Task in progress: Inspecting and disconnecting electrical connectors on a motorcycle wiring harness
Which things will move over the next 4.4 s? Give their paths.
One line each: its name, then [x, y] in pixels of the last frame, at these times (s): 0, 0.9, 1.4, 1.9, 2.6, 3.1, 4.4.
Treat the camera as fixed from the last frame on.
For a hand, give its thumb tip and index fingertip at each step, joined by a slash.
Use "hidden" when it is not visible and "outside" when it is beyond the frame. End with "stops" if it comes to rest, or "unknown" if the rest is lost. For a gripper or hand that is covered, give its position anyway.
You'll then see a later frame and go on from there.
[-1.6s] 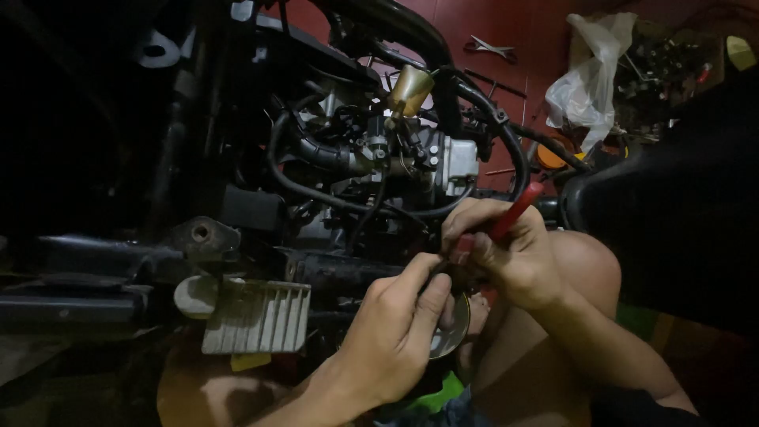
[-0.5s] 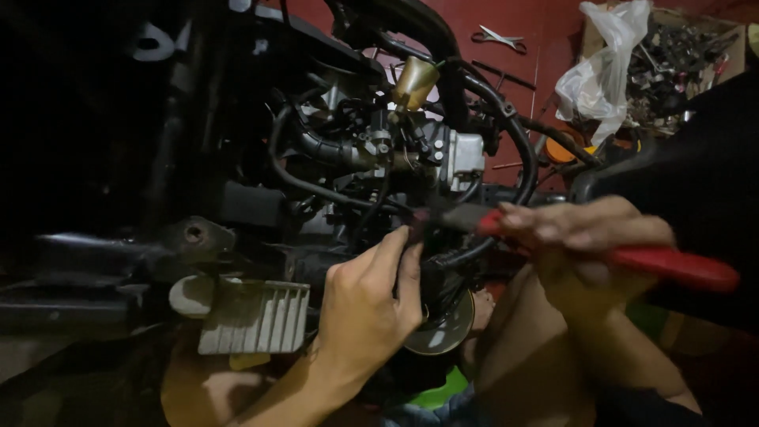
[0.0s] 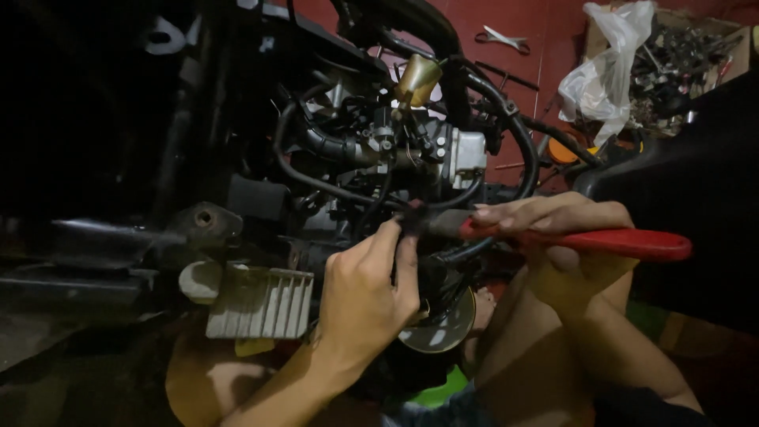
red-handled pliers: [546, 235] [447, 232] [477, 224] [473, 249] [484, 231] [480, 235] [482, 246]
red wiring connector: [414, 213] [420, 239] [435, 242] [437, 246] [439, 241] [438, 253] [437, 244]
left hand: [405, 246]/[408, 221] [421, 266]/[420, 266] [429, 272]/[432, 262] [427, 266]/[430, 254] [427, 262]/[430, 246] [426, 271]/[427, 262] [438, 268]/[431, 256]
right hand: [556, 261]/[539, 228] [433, 255]/[417, 222] [437, 247]/[429, 223] [449, 242]/[429, 227] [448, 253]/[434, 227] [459, 248]/[430, 229] [451, 246]/[440, 222]

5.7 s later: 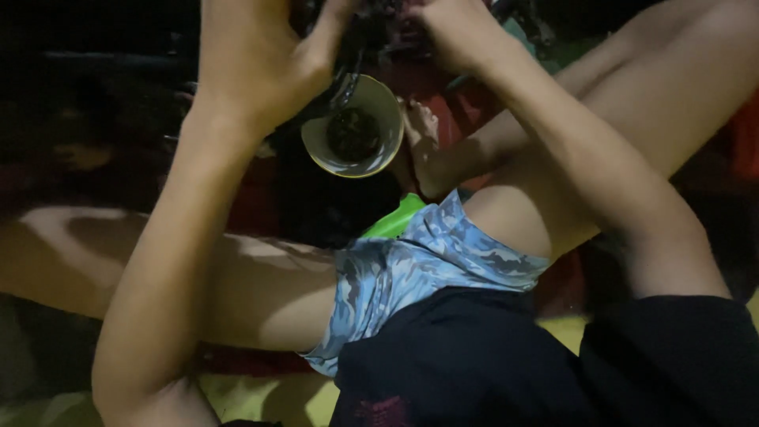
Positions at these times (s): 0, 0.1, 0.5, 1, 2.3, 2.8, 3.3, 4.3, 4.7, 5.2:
right hand: [429, 37]/[410, 18] [429, 40]/[421, 19] [464, 26]/outside [478, 23]/outside outside outside outside outside outside outside

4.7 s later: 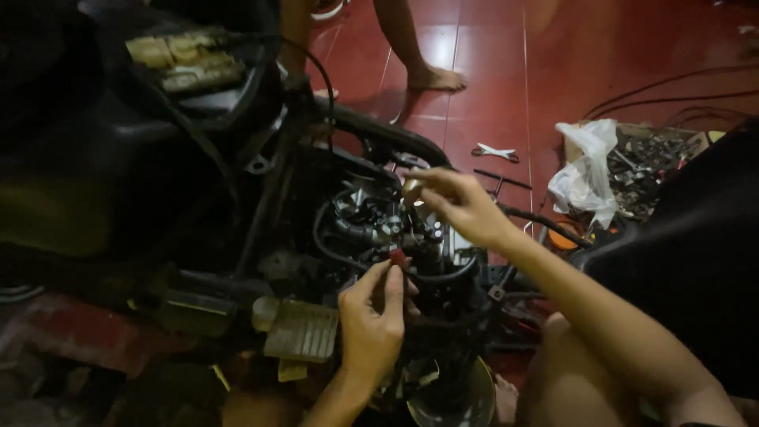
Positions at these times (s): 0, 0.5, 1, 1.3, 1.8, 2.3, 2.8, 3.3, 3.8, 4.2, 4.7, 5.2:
red wiring connector: [397, 256] [396, 242] [405, 249] [407, 242] [410, 249] [417, 247] [419, 256] [406, 255] stops
left hand: [395, 267]/[411, 270] [396, 252]/[407, 266] [404, 258]/[415, 259] [403, 257]/[410, 252] [409, 261]/[415, 268] [416, 261]/[428, 267] [420, 266]/[423, 285] [409, 264]/[414, 289] [409, 259]/[412, 293] [407, 262]/[409, 291] [406, 266]/[411, 291] [412, 270]/[413, 275]
right hand: [421, 195]/[406, 175] [405, 247]/[385, 229] [419, 226]/[404, 217] [458, 185]/[440, 190] [421, 256]/[408, 246] [424, 244]/[413, 242] [423, 249]/[407, 252] [417, 257]/[400, 248] [418, 266]/[403, 252] [420, 262]/[405, 249] [414, 262]/[398, 248] [418, 258]/[404, 240]

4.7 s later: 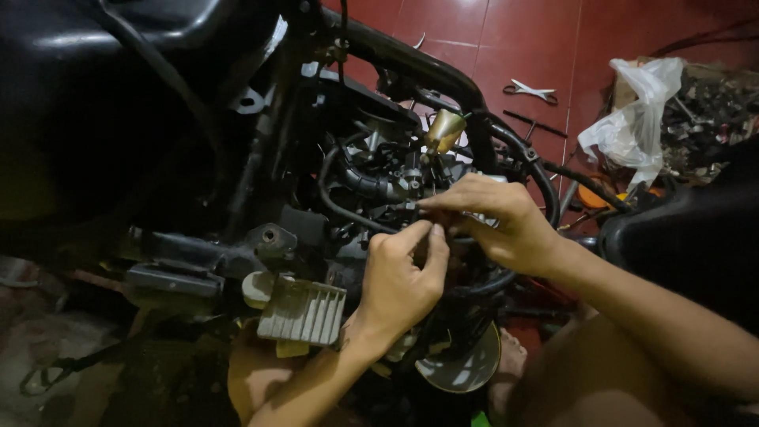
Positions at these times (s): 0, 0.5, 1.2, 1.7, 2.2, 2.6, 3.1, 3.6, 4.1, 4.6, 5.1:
red wiring connector: [436, 218] [439, 213] hidden hidden [426, 222] [436, 225] [446, 225] [414, 222] [464, 253] [489, 268] [484, 247]
left hand: [437, 226]/[440, 257] [444, 232]/[443, 237] [438, 261]/[440, 250] [424, 251]/[431, 236] [415, 243]/[421, 229] [433, 243]/[439, 248] [430, 237]/[444, 247] [426, 237]/[427, 226] [469, 274]/[470, 253] [490, 285]/[483, 270] [480, 287]/[475, 261]
right hand: [444, 220]/[426, 203] [448, 215]/[434, 193] [468, 245]/[422, 231] [440, 255]/[428, 240] [442, 226]/[409, 209] [438, 223]/[418, 208] [448, 223]/[427, 208] [468, 223]/[467, 195] [485, 244]/[484, 231] outside/[523, 425] [393, 421]/[393, 417]

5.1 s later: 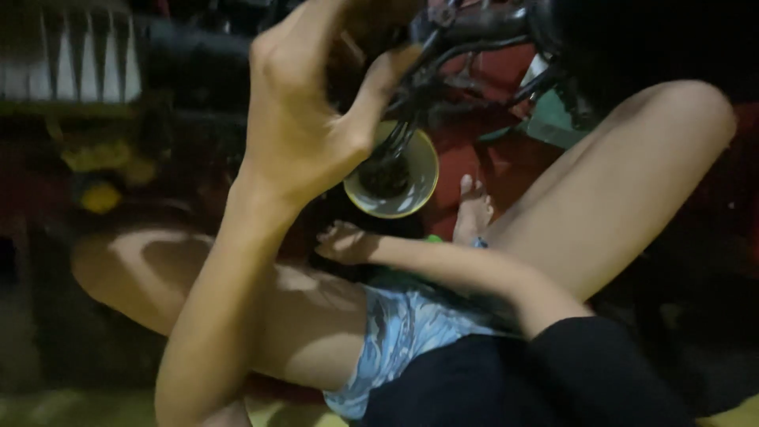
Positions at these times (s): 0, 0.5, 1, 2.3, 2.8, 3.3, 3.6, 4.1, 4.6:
black sleeved cable: hidden [375, 238] [523, 12] outside outside outside outside outside outside
left hand: [406, 55]/outside [414, 29]/outside outside outside outside outside outside outside outside
right hand: [331, 251]/[331, 247] [414, 237]/[395, 219] [578, 37]/outside outside outside outside outside outside outside

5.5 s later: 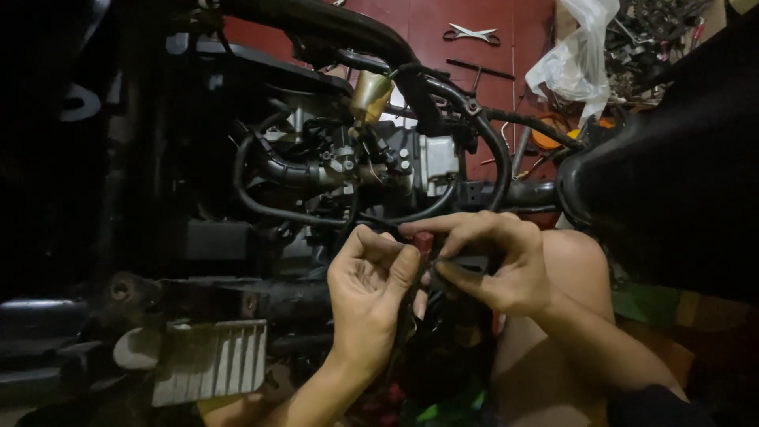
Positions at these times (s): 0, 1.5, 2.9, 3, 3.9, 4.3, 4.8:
red wiring connector: [423, 242] [430, 244] [428, 242] [440, 255] [443, 234] [447, 239] [439, 238]
black sleeved cable: [470, 264] [473, 265] [473, 249] [482, 247] [487, 245] [487, 254] [506, 243]
left hand: [413, 255]/[397, 255] [418, 259]/[404, 260] [421, 284]/[424, 267] [417, 289]/[423, 270] [434, 265]/[431, 251] [428, 275]/[440, 250] [426, 269]/[428, 252]
right hand: [439, 276]/[448, 254] [445, 279]/[450, 257] [459, 252]/[444, 223] [467, 240]/[466, 224] [462, 260]/[481, 223] [455, 258]/[468, 247] [484, 260]/[474, 243]

